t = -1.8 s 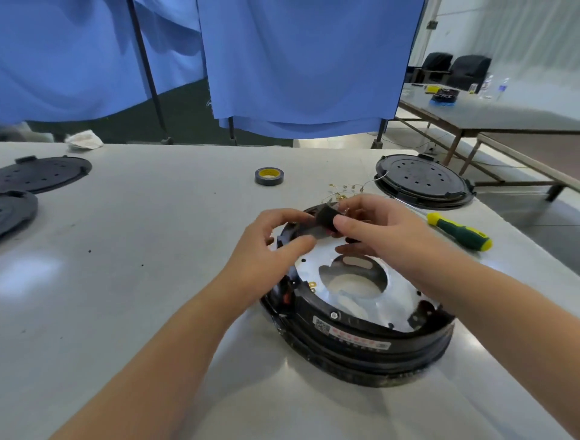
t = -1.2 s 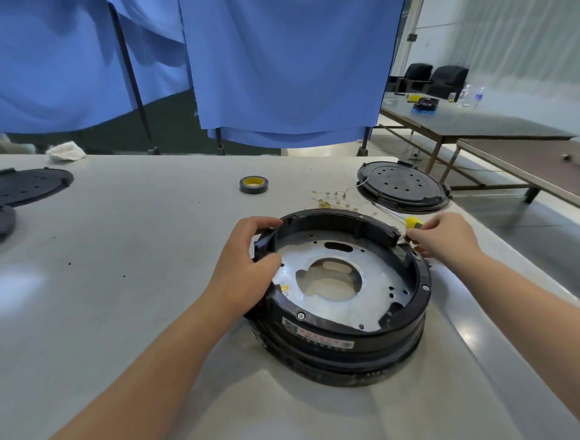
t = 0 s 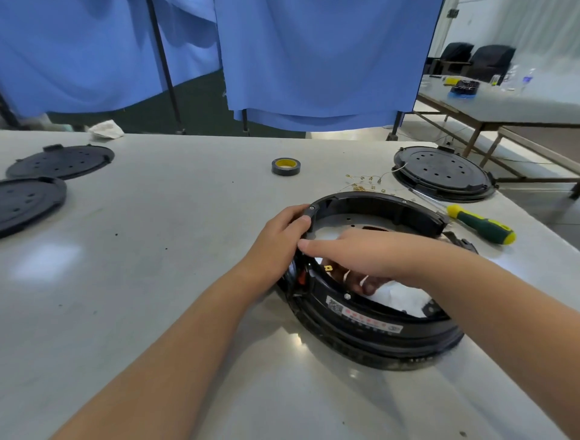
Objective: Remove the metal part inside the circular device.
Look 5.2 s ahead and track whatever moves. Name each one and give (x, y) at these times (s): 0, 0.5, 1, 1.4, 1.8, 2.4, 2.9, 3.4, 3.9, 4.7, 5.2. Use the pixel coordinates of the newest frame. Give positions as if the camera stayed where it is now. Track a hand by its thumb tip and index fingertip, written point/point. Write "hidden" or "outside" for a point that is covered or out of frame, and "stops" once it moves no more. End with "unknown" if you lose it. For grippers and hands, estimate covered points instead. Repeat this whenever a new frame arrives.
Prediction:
round black housing with metal plate: (376, 277) (368, 279) (373, 279) (373, 280) (373, 279) (373, 280) (371, 283) (379, 278) (368, 276) (361, 273) (363, 234)
small black and red switch: (303, 276) (303, 277) hidden hidden hidden (299, 272) (323, 211) (396, 188) (440, 219) hidden hidden
left hand: (304, 218)/(320, 208) (300, 222)/(294, 216) (316, 290)/(303, 277) (308, 285)/(306, 276) (303, 286)/(298, 276) (288, 279)/(283, 268) (328, 222)/(316, 218) (316, 237)/(313, 198) (300, 235)/(301, 196) (292, 226)/(300, 190) (285, 186)/(279, 171)
right hand: (294, 242)/(320, 275) (299, 253)/(352, 272) (301, 254)/(351, 271) (303, 253)/(352, 269) (321, 270)/(356, 267) (311, 255)/(343, 271) (324, 194)/(319, 203) (388, 170)/(394, 172) (438, 209)/(442, 214) (375, 221)/(392, 213) (418, 160)/(416, 174)

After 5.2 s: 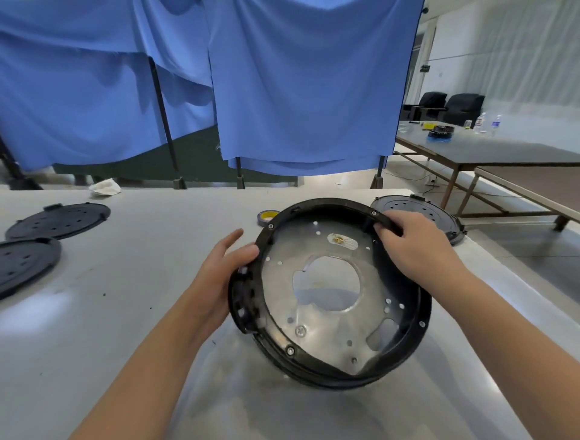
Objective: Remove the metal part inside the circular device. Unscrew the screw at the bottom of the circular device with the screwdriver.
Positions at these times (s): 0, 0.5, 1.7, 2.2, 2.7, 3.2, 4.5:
round black housing with metal plate: (331, 292) (321, 277) (303, 250) (342, 242) (336, 250) (316, 284) (316, 302)
green and yellow screwdriver: (464, 274) (464, 274) (464, 274) (464, 274) (464, 274) (464, 274) (444, 266)
long silver screw: hidden hidden hidden (359, 321) (355, 328) (341, 350) hidden
left hand: (257, 252)/(256, 233) (256, 255)/(263, 253) (380, 307)/(340, 192) (264, 225)/(237, 193) (251, 220)/(271, 230) (244, 245)/(262, 263) (320, 287)/(320, 258)
right hand: (377, 221)/(376, 234) (369, 223)/(370, 234) (381, 202)/(343, 217) (402, 209)/(402, 226) (395, 221)/(387, 237) (380, 279)/(370, 270) (437, 265)/(442, 246)

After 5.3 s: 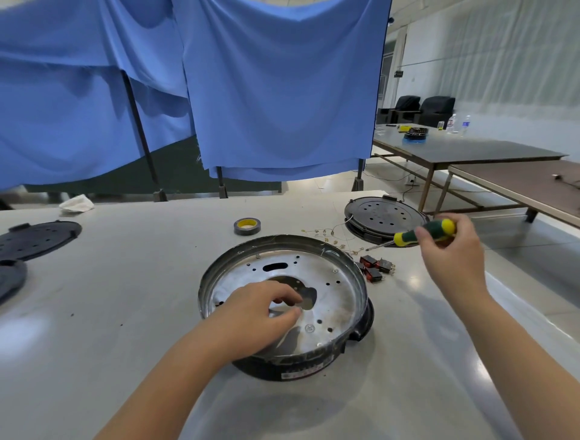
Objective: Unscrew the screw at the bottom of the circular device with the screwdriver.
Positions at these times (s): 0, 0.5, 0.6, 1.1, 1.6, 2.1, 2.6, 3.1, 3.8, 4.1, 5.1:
green and yellow screwdriver: (415, 236) (359, 217) (339, 234) (325, 255) (325, 256) (300, 257) (281, 261) (291, 276) hidden hidden hidden
left hand: (301, 306)/(307, 301) (297, 316)/(308, 308) (295, 316)/(307, 311) (292, 317)/(300, 310) (292, 315)/(300, 310) (292, 315)/(298, 310) (291, 311)/(296, 308) (296, 311)/(309, 308) (324, 317)/(333, 310) (332, 325)/(322, 322) (333, 322)/(327, 313)
right hand: (416, 228)/(432, 218) (386, 153)/(386, 155) (357, 172)/(358, 171) (347, 188)/(342, 192) (351, 193)/(345, 196) (262, 216)/(308, 195) (286, 222)/(288, 198) (297, 222)/(309, 215) (329, 225)/(297, 240) (278, 205)/(325, 208) (296, 220)/(282, 212)

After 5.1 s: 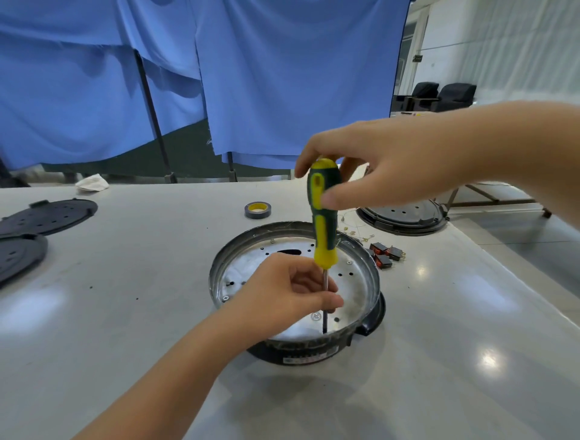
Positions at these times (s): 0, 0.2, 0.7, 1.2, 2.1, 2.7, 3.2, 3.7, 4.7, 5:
green and yellow screwdriver: (325, 238) (334, 240) (348, 245) (344, 243) (342, 242) (337, 239) (333, 242) (335, 245) (302, 222) (261, 215)
left hand: (342, 303)/(337, 294) (355, 302)/(332, 295) (356, 302)/(347, 293) (353, 303)/(345, 293) (356, 303)/(335, 293) (344, 295)/(351, 288) (344, 298)/(351, 291) (340, 304)/(346, 299) (330, 283)/(320, 278) (301, 266)/(291, 264)
right hand: (312, 199)/(297, 191) (293, 206)/(342, 194) (301, 202)/(336, 193) (301, 194)/(344, 185) (298, 189)/(330, 192) (307, 188)/(336, 182) (316, 194)/(307, 200) (303, 193)/(299, 182) (315, 196)/(299, 133) (315, 305)/(316, 300)

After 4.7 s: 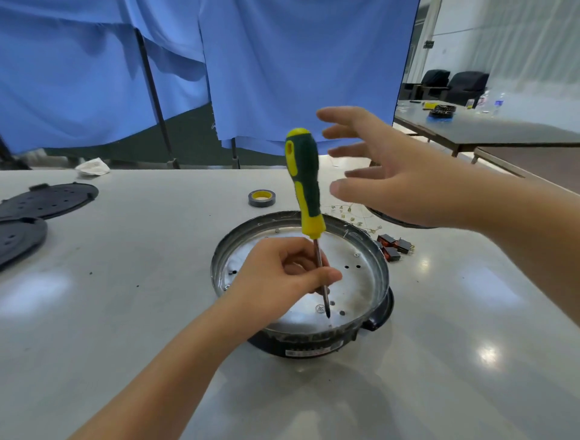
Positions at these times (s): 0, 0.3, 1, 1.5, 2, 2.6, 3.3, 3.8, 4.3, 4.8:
green and yellow screwdriver: (310, 210) (267, 202) (272, 215) (269, 215) (268, 216) (268, 215) (267, 217) (267, 216) (267, 216) (318, 210)
long silver screw: (330, 326) (329, 325) (327, 325) (326, 325) hidden hidden (337, 279) (396, 253) (387, 268) (387, 268)
left hand: (339, 276)/(329, 270) (308, 258)/(298, 255) (306, 270)/(296, 268) (303, 268)/(294, 266) (304, 269)/(295, 265) (302, 269)/(293, 267) (303, 269)/(293, 267) (305, 267)/(297, 261) (304, 269)/(296, 265) (333, 275)/(328, 266)
right hand: (327, 183)/(310, 113) (322, 299)/(323, 293) (322, 320)/(328, 323) (323, 311)/(325, 317) (329, 323)/(318, 322) (322, 322)/(326, 324) (341, 268)/(342, 272) (403, 256)/(400, 256) (399, 255)/(391, 254) (293, 210)/(299, 172)

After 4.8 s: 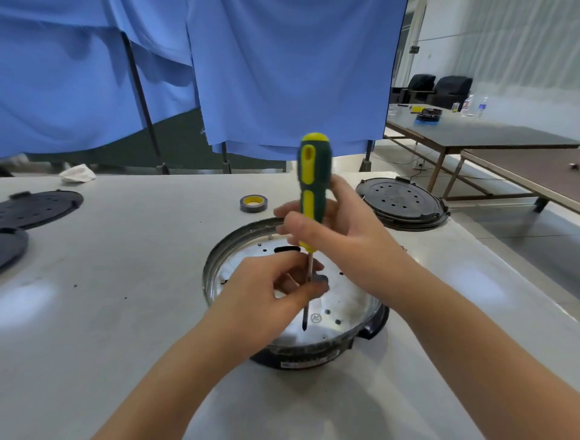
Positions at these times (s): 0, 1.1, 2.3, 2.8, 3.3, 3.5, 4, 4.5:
round black housing with metal plate: (295, 291) (284, 274) (276, 237) (273, 244) (274, 254) (273, 252) stops
green and yellow screwdriver: (312, 218) (397, 277) (358, 320) (356, 331) (359, 345) stops
left hand: (328, 284)/(323, 274) (310, 337)/(283, 321) (317, 270)/(291, 247) (319, 281)/(300, 264) (313, 304)/(298, 286) stops
right hand: (286, 219)/(292, 179) (354, 295)/(362, 292) (320, 277)/(315, 280) (327, 289)/(314, 289) (329, 306)/(317, 308) (328, 306)/(316, 308) (329, 308)/(310, 303) (325, 305)/(316, 309)

